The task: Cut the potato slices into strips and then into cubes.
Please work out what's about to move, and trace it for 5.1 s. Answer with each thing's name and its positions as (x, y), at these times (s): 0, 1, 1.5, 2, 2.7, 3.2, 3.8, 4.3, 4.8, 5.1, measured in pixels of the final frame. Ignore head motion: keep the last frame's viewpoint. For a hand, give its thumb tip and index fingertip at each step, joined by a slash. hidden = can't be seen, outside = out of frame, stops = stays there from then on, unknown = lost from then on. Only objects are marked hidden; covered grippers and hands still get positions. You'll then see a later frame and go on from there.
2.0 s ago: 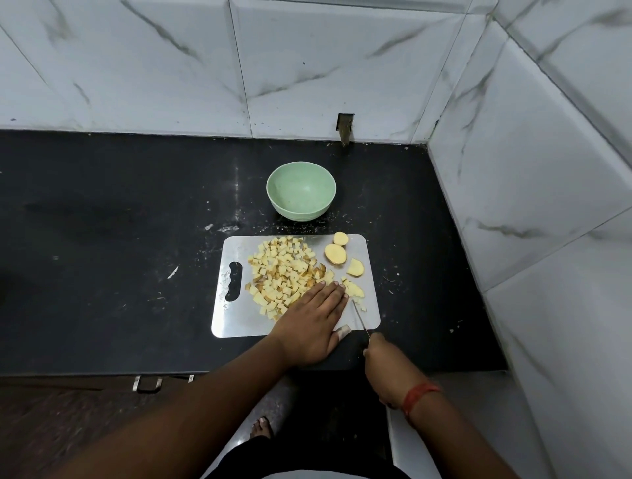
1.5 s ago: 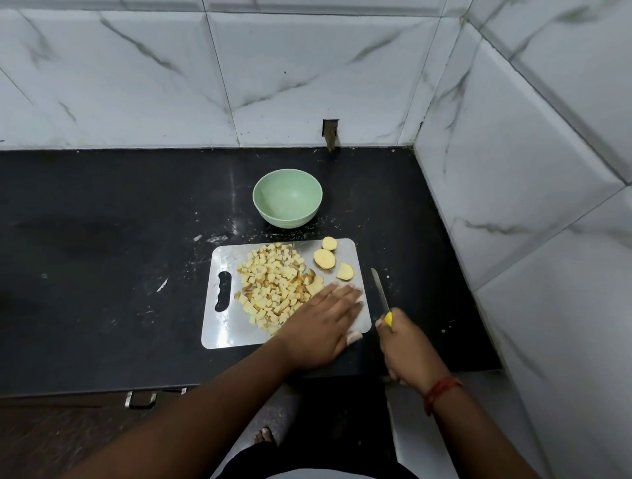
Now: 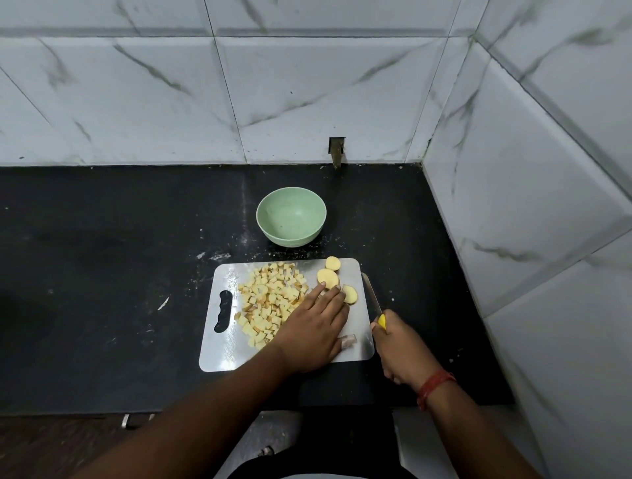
yellow-handled knife: (381, 317) (372, 321) (367, 321) (376, 346) (361, 320) (370, 338) (358, 320) (366, 348) (380, 312) (370, 302)
left hand: (350, 336)/(339, 305) (353, 333)/(345, 299) (352, 327)/(346, 300) (351, 326)/(348, 298) (348, 323)/(347, 298) (346, 324)/(347, 296) (342, 321)/(347, 298) (339, 321)/(348, 296) (347, 318)/(354, 293) (343, 319)/(354, 297)
right hand: (373, 320)/(376, 327) (369, 327)/(370, 333) (363, 327)/(364, 331) (377, 358)/(377, 361) (357, 333)/(355, 333) (369, 347)/(369, 350) (353, 329)/(352, 335) (365, 359)/(364, 365) (374, 316)/(370, 321) (366, 314)/(364, 312)

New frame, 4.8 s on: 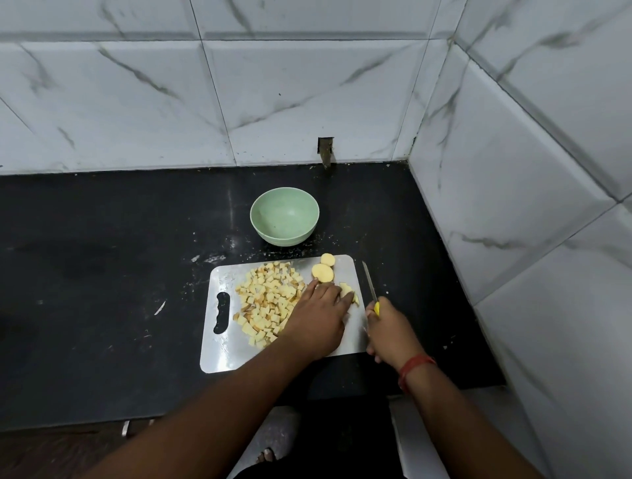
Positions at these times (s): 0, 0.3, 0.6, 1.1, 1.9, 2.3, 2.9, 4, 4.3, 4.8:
yellow-handled knife: (376, 304) (366, 296) (364, 286) (357, 290) (359, 293) (360, 296) (364, 324) (364, 329) (360, 326) (370, 345)
left hand: (344, 312)/(350, 288) (340, 314)/(350, 292) (339, 313)/(351, 292) (340, 311)/(347, 294) (338, 323)/(341, 304) (337, 322)/(342, 304) (338, 326)/(339, 306) (340, 333)/(338, 306) stops
right hand: (371, 308)/(367, 314) (362, 308)/(360, 306) (361, 293)/(363, 290) (358, 298)/(354, 295) (359, 300)/(356, 291) (358, 301)/(355, 296) (365, 331)/(367, 327) (372, 348)/(370, 334) (367, 347)/(365, 333) (375, 362)/(373, 349)

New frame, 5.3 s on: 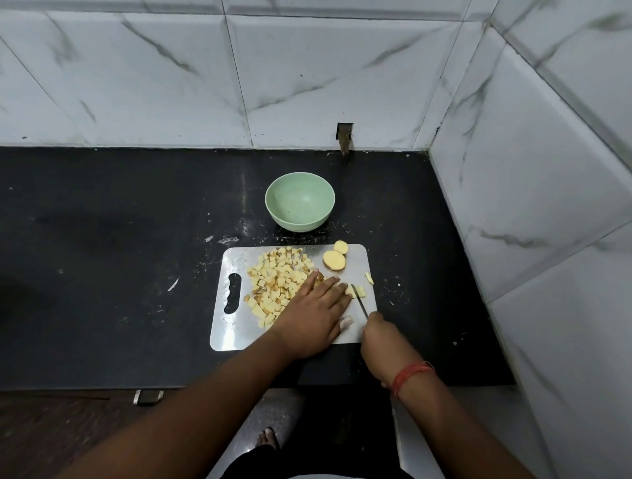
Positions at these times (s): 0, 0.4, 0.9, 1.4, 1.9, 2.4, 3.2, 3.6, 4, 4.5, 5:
yellow-handled knife: (369, 319) (368, 318) (366, 318) (365, 318) (374, 337) (409, 319) (406, 311) (403, 310) (393, 312) (380, 311) (377, 309)
left hand: (347, 319)/(346, 294) (346, 318)/(346, 295) (345, 318)/(347, 295) (350, 318)/(345, 296) (352, 317)/(344, 298) (364, 312)/(359, 288) (352, 299)/(348, 281) (371, 306)/(367, 279) (363, 310)/(354, 283) (361, 309)/(353, 284) (357, 307)/(354, 283)
right hand: (376, 335)/(373, 326) (373, 337)/(371, 325) (372, 336)/(370, 324) (372, 337)/(370, 324) (382, 354)/(380, 341) (399, 320)/(403, 334) (397, 313)/(402, 325) (393, 312)/(399, 323) (385, 314)/(391, 325) (375, 315)/(383, 315) (379, 325)/(380, 317)

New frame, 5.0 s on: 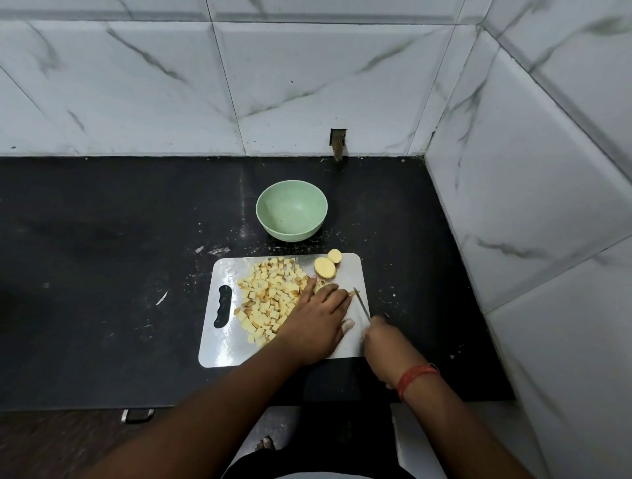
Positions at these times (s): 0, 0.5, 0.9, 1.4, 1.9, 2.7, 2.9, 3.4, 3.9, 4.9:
yellow-handled knife: (371, 321) (376, 332) (370, 320) (368, 319) (394, 330) (385, 324) (389, 324) (393, 318) (392, 324) (361, 270)
small round potato end slice: (335, 256) (335, 256) (335, 256) (335, 256) (335, 256) (335, 256) (340, 259) (354, 266) (357, 265) (354, 280)
left hand: (350, 320)/(348, 294) (352, 318)/(348, 293) (351, 318)/(348, 294) (351, 318)/(348, 293) (361, 314)/(353, 292) (345, 272)/(345, 255) (352, 271)/(340, 257) (351, 286)/(342, 275) (360, 284)/(349, 278) (357, 314)/(347, 283)
right hand: (373, 338)/(375, 330) (381, 346)/(377, 343) (377, 335)/(374, 328) (376, 336)/(374, 326) (384, 331)/(389, 344) (377, 327)/(383, 339) (380, 326)/(387, 338) (382, 319)/(386, 331) (380, 325)/(386, 337) (355, 277)/(358, 280)

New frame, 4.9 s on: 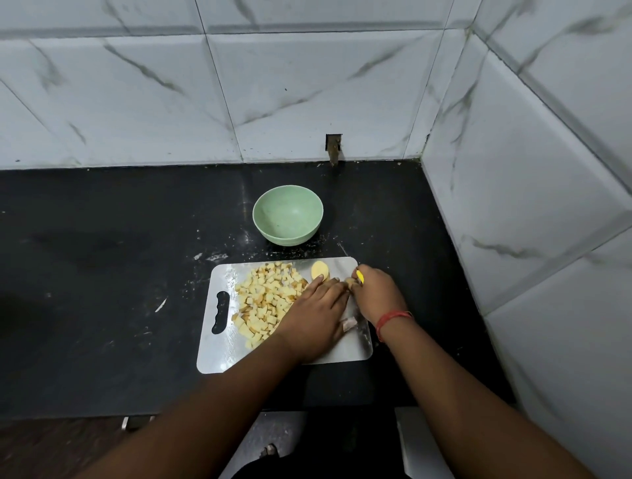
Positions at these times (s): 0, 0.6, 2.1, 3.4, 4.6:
yellow-handled knife: (357, 274) (373, 302) (372, 338) (358, 318) (360, 313)
right hand: (351, 280)/(355, 283) (371, 306)/(372, 312) (377, 354)/(373, 352) (359, 332)/(362, 324) (361, 330)/(365, 316)

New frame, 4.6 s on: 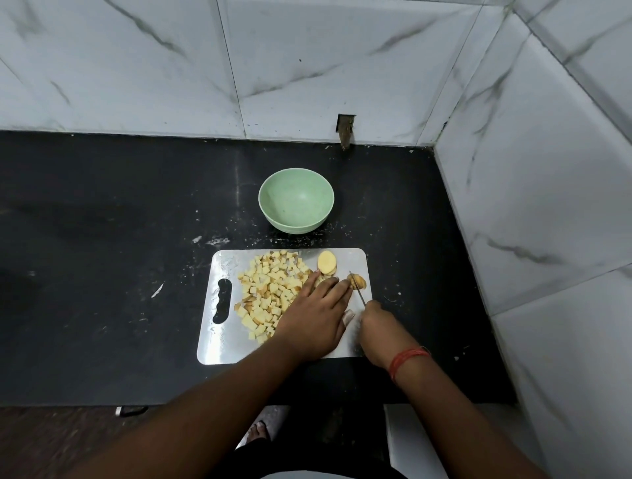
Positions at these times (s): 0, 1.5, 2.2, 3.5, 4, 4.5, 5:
yellow-handled knife: (366, 307) (367, 281) (360, 284) (354, 286) (370, 280) (373, 315) (366, 318)
small round potato end slice: (357, 281) (356, 289) (350, 297) stops
left hand: (351, 311)/(348, 285) (351, 303)/(350, 282) (340, 307)/(334, 298) (333, 310)/(335, 294) (344, 322)/(349, 293) stops
right hand: (368, 324)/(371, 310) (363, 291)/(365, 296) (362, 295)/(357, 292) (351, 296)/(352, 294) (363, 292)/(359, 278) (371, 322)/(372, 325) (366, 337)/(369, 330)

